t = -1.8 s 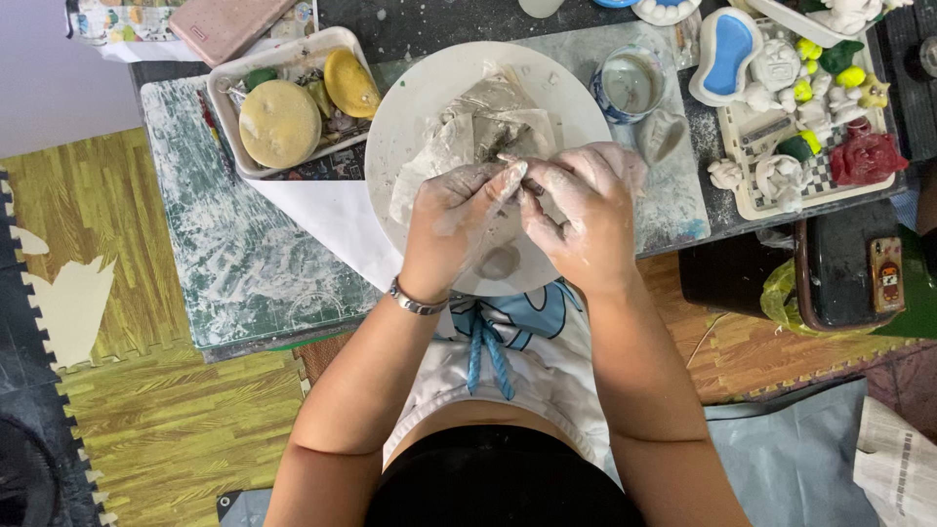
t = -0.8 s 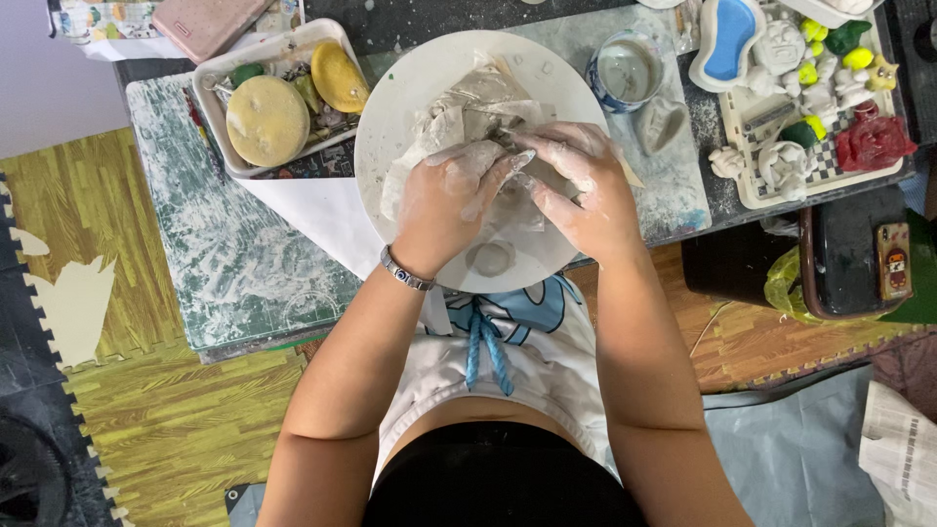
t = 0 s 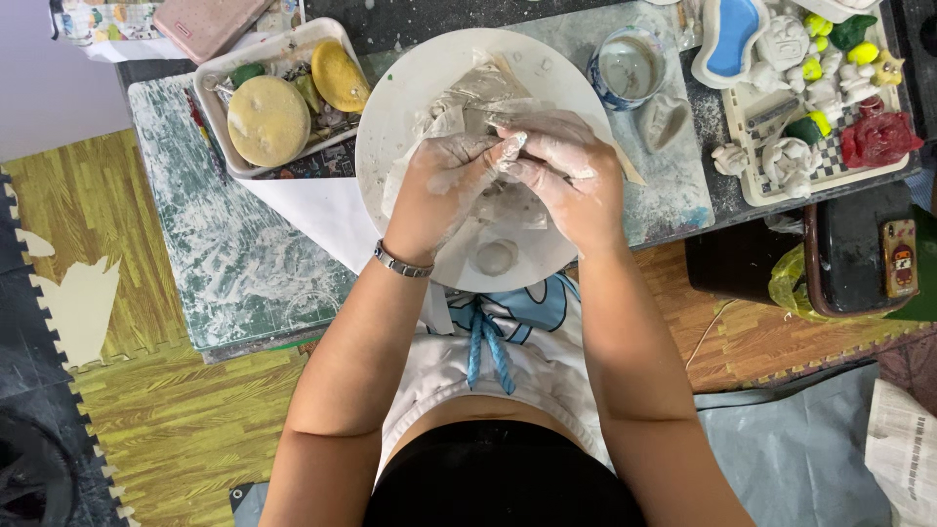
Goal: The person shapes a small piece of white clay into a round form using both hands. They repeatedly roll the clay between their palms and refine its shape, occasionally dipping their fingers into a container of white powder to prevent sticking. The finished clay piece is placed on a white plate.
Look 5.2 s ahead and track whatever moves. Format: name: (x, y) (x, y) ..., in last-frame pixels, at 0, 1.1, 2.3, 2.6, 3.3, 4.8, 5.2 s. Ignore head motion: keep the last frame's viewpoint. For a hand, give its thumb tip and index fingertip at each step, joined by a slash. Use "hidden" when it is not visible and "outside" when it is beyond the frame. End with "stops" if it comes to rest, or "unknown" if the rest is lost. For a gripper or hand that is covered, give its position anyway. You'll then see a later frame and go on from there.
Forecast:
crumpled clear plastic bag of clay: (471, 135) (482, 128) (497, 125) (496, 138) (480, 165) (466, 168) (470, 166)
left hand: (509, 149)/(511, 158) (506, 216)/(497, 155) (496, 214)/(491, 153) (488, 224)/(488, 157) (482, 195)/(494, 187) (439, 210)/(465, 205) (445, 195)/(460, 183)
right hand: (508, 168)/(508, 136) (590, 51)/(579, 63) outside outside (496, 203)/(500, 185) (502, 168)/(509, 156) (539, 161)/(541, 159)

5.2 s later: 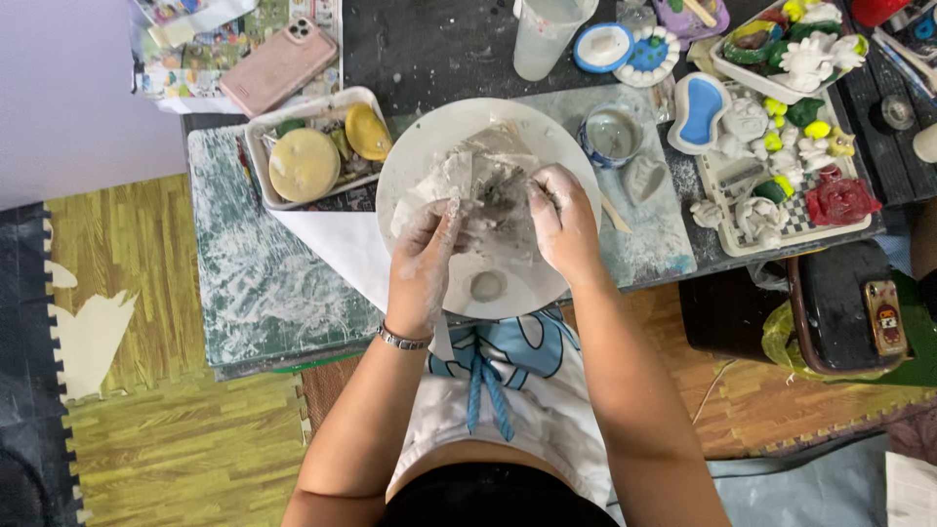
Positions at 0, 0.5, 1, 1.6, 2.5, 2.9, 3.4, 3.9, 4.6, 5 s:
small piece of white clay: hidden hidden hidden (482, 204) (483, 200) (491, 214) (490, 225) (501, 243) (507, 244) (507, 250)
left hand: (450, 218)/(463, 210) (452, 224)/(468, 223) (452, 231)/(467, 230) (480, 206)/(475, 190) (481, 197)/(481, 184) (471, 214)/(483, 202) (481, 224)/(496, 211) (491, 236)/(515, 237) (498, 249)/(506, 250) (502, 254)/(505, 246)
right hand: (532, 193)/(534, 192) (530, 201)/(537, 198) (541, 185)/(560, 172) (528, 185)/(540, 175) (562, 207)/(546, 192) (522, 215)/(518, 198) (500, 232)/(493, 200) (503, 251)/(507, 218) (513, 258)/(517, 233) (508, 262)/(502, 239)

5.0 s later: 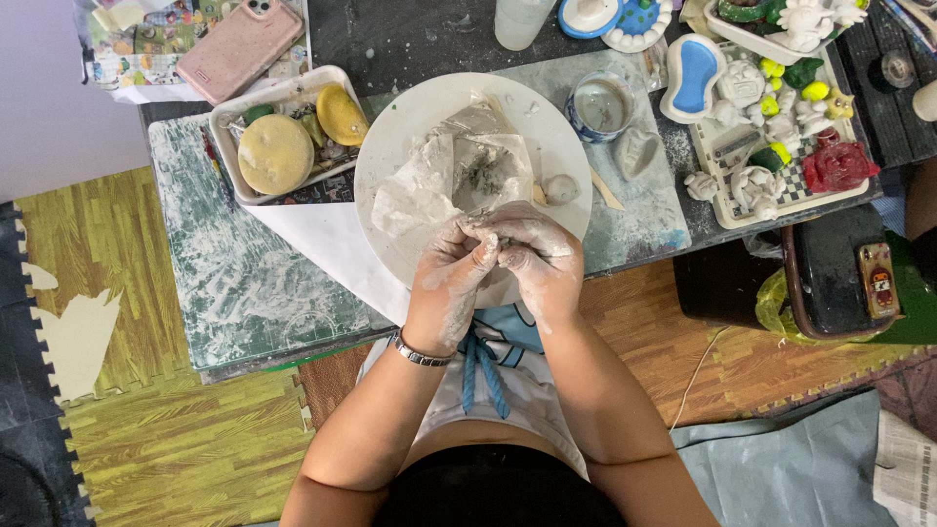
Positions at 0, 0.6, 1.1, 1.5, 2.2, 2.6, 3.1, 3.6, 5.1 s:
small piece of white clay: (495, 240) (502, 240) (574, 226) (521, 220) (515, 224) (511, 238) (468, 237) (490, 259) (456, 237)
left hand: (490, 244)/(493, 234) (495, 244)/(502, 235) (485, 227)/(497, 224) (504, 249)/(512, 215) (510, 242)/(511, 208) (511, 260)/(508, 225) (467, 234)/(475, 229) (493, 259)/(505, 252) (416, 215)/(443, 158)
right hand: (496, 256)/(489, 229) (508, 240)/(506, 228) (584, 208)/(565, 219) (530, 217)/(515, 235) (520, 219)/(508, 233) (514, 227)/(505, 244) (501, 238)/(504, 236) (493, 286)/(487, 240) (475, 315)/(457, 253)

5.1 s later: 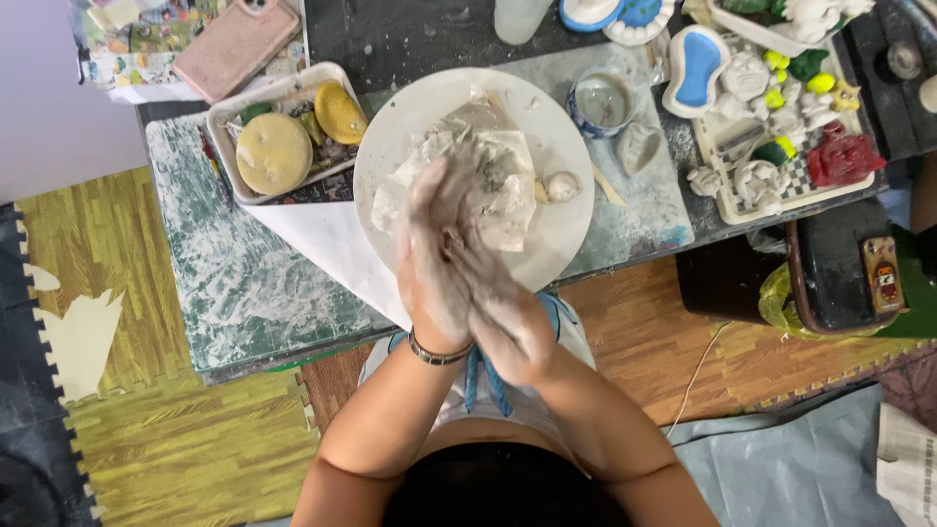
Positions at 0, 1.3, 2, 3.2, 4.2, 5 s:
small piece of white clay: (455, 243) (498, 305) (496, 274) (484, 278) (475, 275) (497, 285)
left hand: (415, 222)/(442, 162) (443, 278)/(495, 178) (412, 253)/(460, 174) (474, 263)/(511, 272) (460, 251)/(507, 264) (486, 278)/(505, 277)
right hand: (475, 321)/(457, 259) (481, 281)/(601, 189) (501, 288)/(546, 175) (491, 299)/(501, 257) (487, 287)/(492, 266) (505, 287)/(502, 256)

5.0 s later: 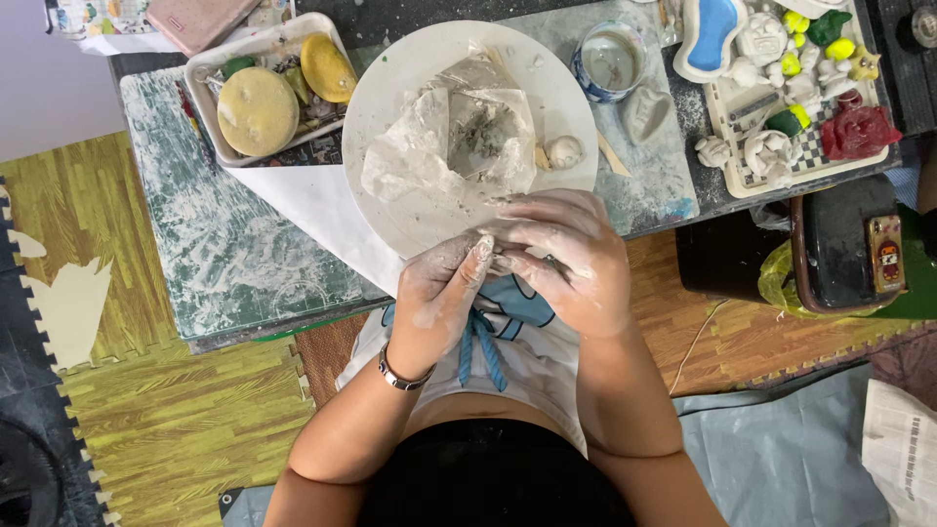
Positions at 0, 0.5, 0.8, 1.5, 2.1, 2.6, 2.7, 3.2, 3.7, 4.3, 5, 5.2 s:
small piece of white clay: (495, 256) (481, 251) (487, 251) (480, 249) (493, 245) (506, 245) (507, 245) (494, 237) (485, 235) (491, 235) (490, 247) (458, 245)
left hand: (484, 250)/(503, 248) (473, 241)/(495, 254) (477, 250)/(494, 243) (471, 243)/(483, 252) (477, 242)/(494, 248) (483, 239)/(499, 242) (482, 240)/(497, 244) (478, 237)/(487, 231) (471, 236)/(483, 228) (480, 239)/(482, 226) (492, 250)/(489, 244) (471, 236)/(481, 237)
right hand: (504, 259)/(501, 226) (503, 269)/(492, 237) (496, 261)/(494, 233) (497, 261)/(490, 234) (496, 256)/(498, 223) (490, 247)/(502, 220) (497, 246)/(505, 219) (501, 243)/(500, 221) (498, 246)/(490, 217) (498, 249)/(501, 223) (516, 234)/(512, 207) (538, 206)/(552, 182)

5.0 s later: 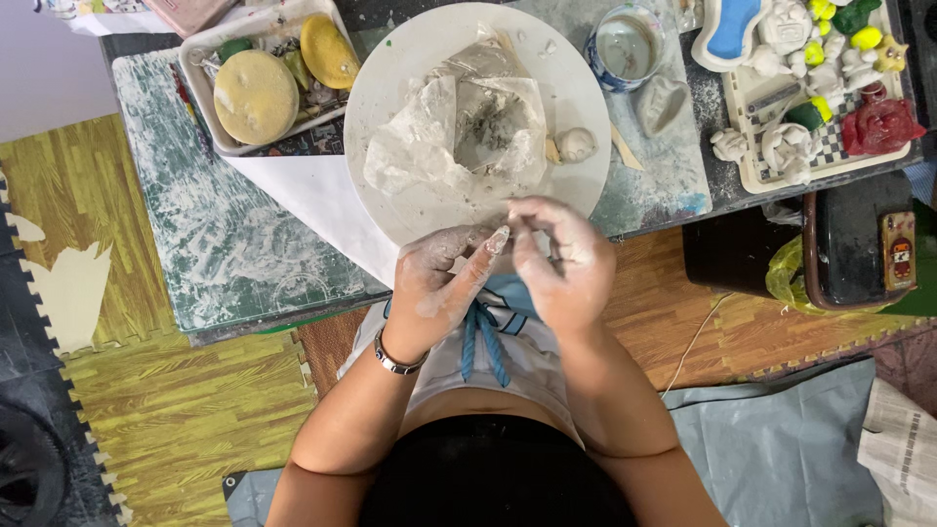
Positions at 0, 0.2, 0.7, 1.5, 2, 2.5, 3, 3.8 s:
small piece of white clay: (495, 243) (462, 240) (454, 239) (444, 239) (436, 235) (438, 239) (435, 232) (497, 249)
left hand: (497, 247)/(494, 240) (476, 232)/(486, 231) (468, 232)/(478, 238) (459, 230)/(473, 234) (451, 226)/(466, 230) (452, 231)/(466, 230) (446, 224)/(472, 230) (495, 245)/(502, 242)
right hand: (522, 229)/(519, 201) (546, 201)/(561, 176) (549, 190)/(554, 174) (534, 194)/(522, 168) (525, 210)/(539, 182) (503, 158)/(522, 139) (543, 153)/(540, 125) (493, 258)/(494, 230)

